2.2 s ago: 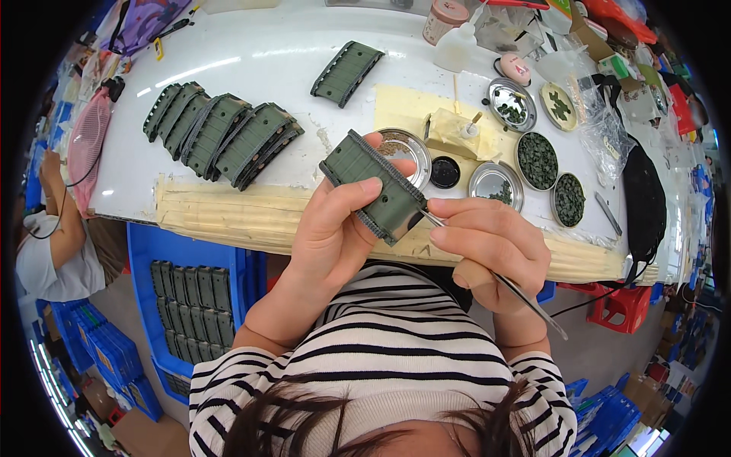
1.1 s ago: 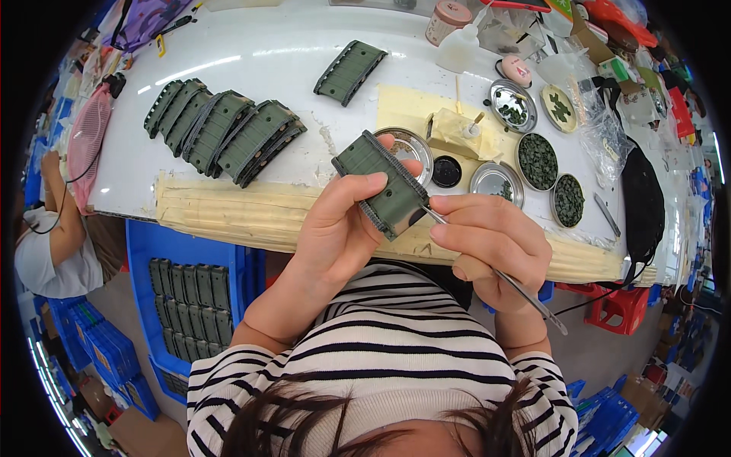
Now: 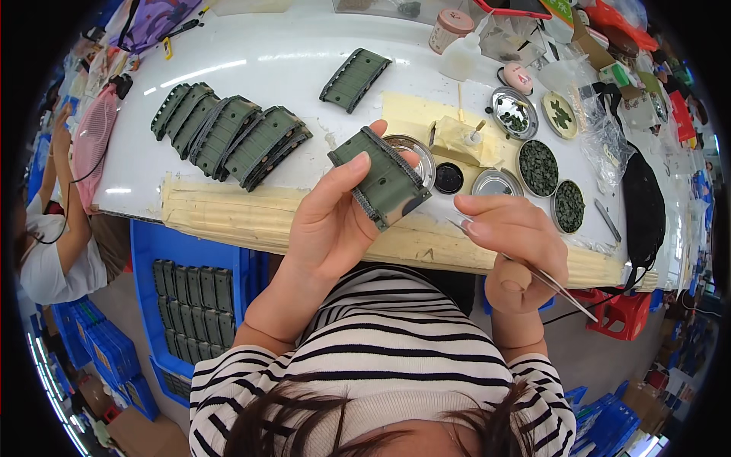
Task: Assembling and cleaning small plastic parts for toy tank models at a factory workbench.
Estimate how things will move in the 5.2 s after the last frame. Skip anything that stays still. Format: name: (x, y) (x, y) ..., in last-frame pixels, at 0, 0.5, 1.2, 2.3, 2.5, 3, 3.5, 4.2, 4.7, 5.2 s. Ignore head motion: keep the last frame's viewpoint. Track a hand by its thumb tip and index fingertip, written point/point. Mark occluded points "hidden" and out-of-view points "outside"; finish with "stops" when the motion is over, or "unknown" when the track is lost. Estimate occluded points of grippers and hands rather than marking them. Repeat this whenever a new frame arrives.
green camouflage toy tank hull: (379, 178) (386, 174) (387, 176) (378, 166) (376, 164) (378, 164) (379, 170) (349, 160) (322, 160) (369, 188)
metal tweezers: (525, 266) (478, 281) (473, 277) (514, 260) (507, 258) (504, 261) (505, 262) (531, 215) (460, 193) (487, 240)
left hand: (347, 158)/(386, 128) (308, 142)/(396, 143) (327, 139)/(389, 149) (345, 148)/(356, 93) (360, 154)/(351, 90) (362, 156)/(355, 90) (362, 158)/(363, 98) (337, 149)/(330, 92) (324, 162)/(325, 120) (365, 168)/(385, 185)
right hand: (464, 281)/(471, 229) (420, 276)/(429, 228) (433, 235)/(427, 217) (456, 282)/(460, 214) (448, 273)/(456, 212) (442, 257)/(449, 214) (446, 264)/(445, 219) (475, 202)/(462, 185) (420, 196)/(422, 190) (427, 233)/(423, 197)

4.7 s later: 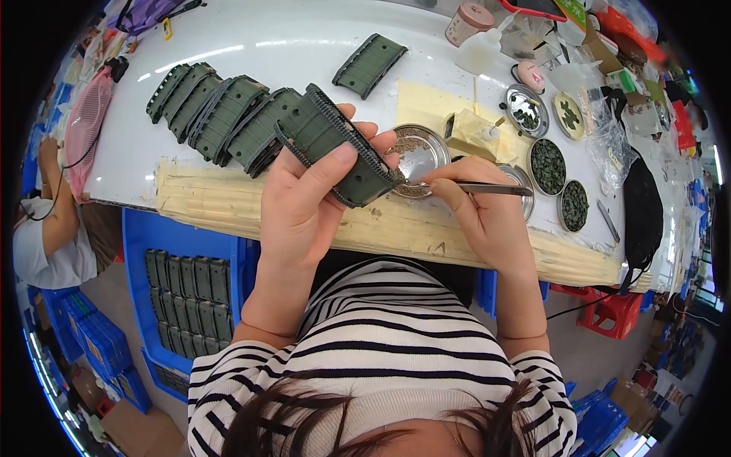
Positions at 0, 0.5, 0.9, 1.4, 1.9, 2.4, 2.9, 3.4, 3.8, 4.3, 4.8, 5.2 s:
green camouflage toy tank hull: (338, 146) (389, 177) (418, 194) (420, 194) (401, 170) (376, 155) (394, 156) (401, 162) (399, 161) (403, 163) stops
metal tweezers: (476, 187) (511, 238) (497, 261) (492, 262) (545, 211) (516, 201) (535, 253) (519, 247) (517, 246) (504, 264) (500, 280) (499, 280)
left hand: (342, 148)/(342, 104) (387, 157)/(405, 176) (410, 165)/(422, 195) (411, 163)/(429, 191) (404, 175)/(389, 102) (346, 143)/(380, 111) (360, 139)/(388, 117) (373, 144)/(395, 121) (372, 144)/(394, 121) (370, 142)/(393, 116) (371, 140)/(398, 110) (371, 142)/(396, 108)
right hand: (436, 188)/(438, 182) (452, 228)/(449, 190) (436, 267)/(438, 206) (432, 268)/(438, 201) (515, 191)/(498, 180) (481, 183)/(478, 179) (513, 243)/(485, 217) (481, 231)/(462, 209) (479, 230)/(459, 206) (458, 245)/(451, 222) (464, 283)/(448, 229) (462, 282)/(449, 230)

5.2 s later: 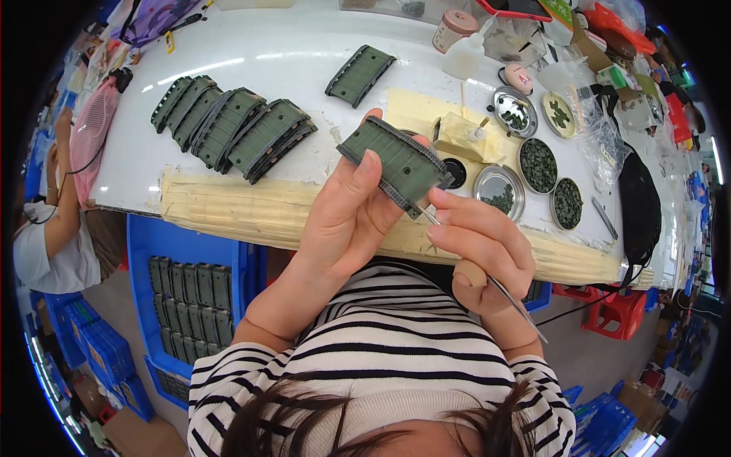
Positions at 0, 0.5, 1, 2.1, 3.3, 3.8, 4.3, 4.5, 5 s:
green camouflage toy tank hull: (395, 165) (398, 161) (394, 135) (454, 280) (436, 215) (434, 214) (432, 212) (432, 214) (436, 218)
metal tweezers: (484, 272) (536, 248) (523, 250) (530, 254) (552, 188) (551, 189) (567, 226) (543, 230) (535, 233)
left hand: (359, 146)/(384, 115) (324, 133)/(403, 126) (335, 111)/(408, 126) (433, 283)/(458, 238) (428, 237)/(432, 196) (426, 236)/(429, 197) (427, 230)/(425, 193) (426, 233)/(424, 194) (426, 240)/(426, 203)
right hand: (447, 273)/(434, 226) (540, 265)/(501, 214) (522, 267)/(484, 210) (494, 307)/(518, 245) (547, 175)/(555, 171) (544, 166)/(547, 157) (534, 184)/(536, 175) (507, 194)/(511, 183) (481, 206)/(490, 193)

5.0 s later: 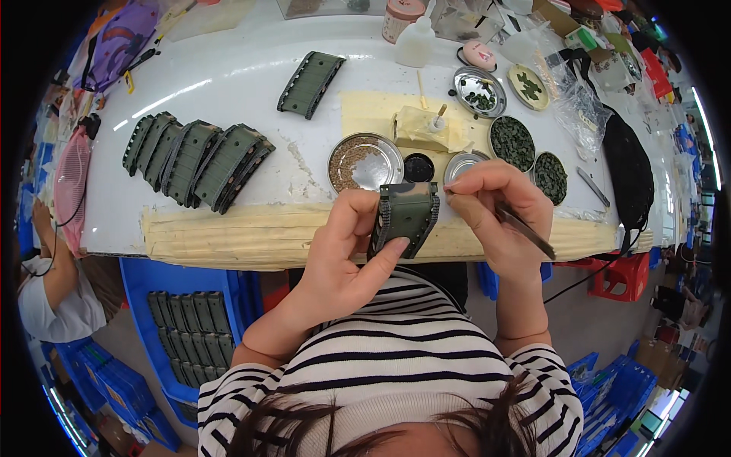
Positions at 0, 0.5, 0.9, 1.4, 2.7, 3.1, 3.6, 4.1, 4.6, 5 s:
green camouflage toy tank hull: (404, 219) (403, 219) (408, 221) (397, 217) (401, 223) (394, 227) (397, 217) (401, 210) (395, 212) (388, 207)
metal tweezers: (512, 221) (476, 255) (486, 260) (568, 194) (527, 254) (496, 239) (467, 257) (459, 268) (473, 259) (525, 169)
left hand: (398, 243)/(391, 206) (399, 244)/(388, 209) (400, 246)/(391, 204) (396, 230)/(395, 190) (403, 240)/(394, 203) (401, 240)/(392, 208) (391, 238)/(391, 197) (391, 240)/(391, 194) (396, 232)/(386, 199) (390, 225)/(380, 188)
right hand: (449, 200)/(456, 185) (448, 205)/(447, 183) (449, 210)/(449, 184) (554, 181)/(557, 173) (461, 208)/(462, 191) (430, 205)/(436, 186) (427, 206)/(430, 184) (415, 217)/(420, 187) (412, 212)/(425, 180) (481, 133)/(482, 114)

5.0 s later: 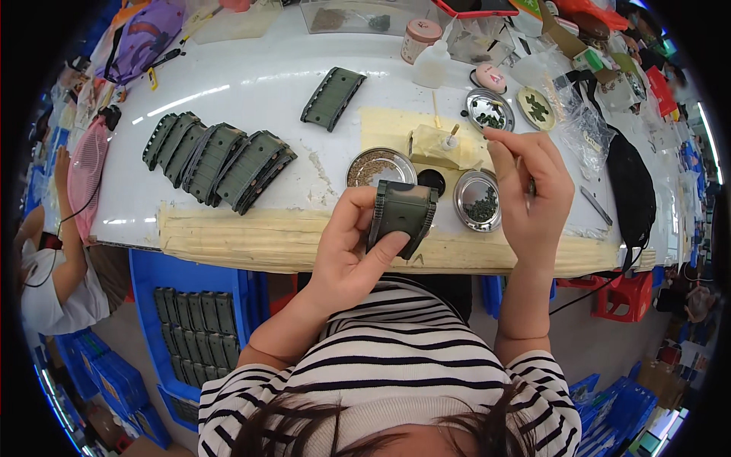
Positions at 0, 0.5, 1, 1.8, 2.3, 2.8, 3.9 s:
green camouflage toy tank hull: (402, 218) (395, 216) (383, 234) (388, 241) (388, 240) (361, 211) hidden
metal tweezers: (529, 186) (484, 155) (521, 165) (523, 204) (527, 200) (491, 178) (498, 238)
thin glue applicator needle with wooden handle: (455, 130) (454, 125) (469, 129) (445, 183) (446, 180) (460, 139) (421, 205)
left hand: (403, 235)/(396, 200) (397, 234)/(400, 193) (342, 186)/(409, 210) (354, 188)/(412, 212) (353, 188)/(410, 210) (360, 211)/(366, 195) unknown
right hand: (490, 152)/(492, 135) (466, 146)/(463, 128) (487, 138)/(486, 125) (474, 172)/(450, 165) (480, 163)/(460, 155) (478, 138)/(482, 129) (427, 196)/(429, 187)

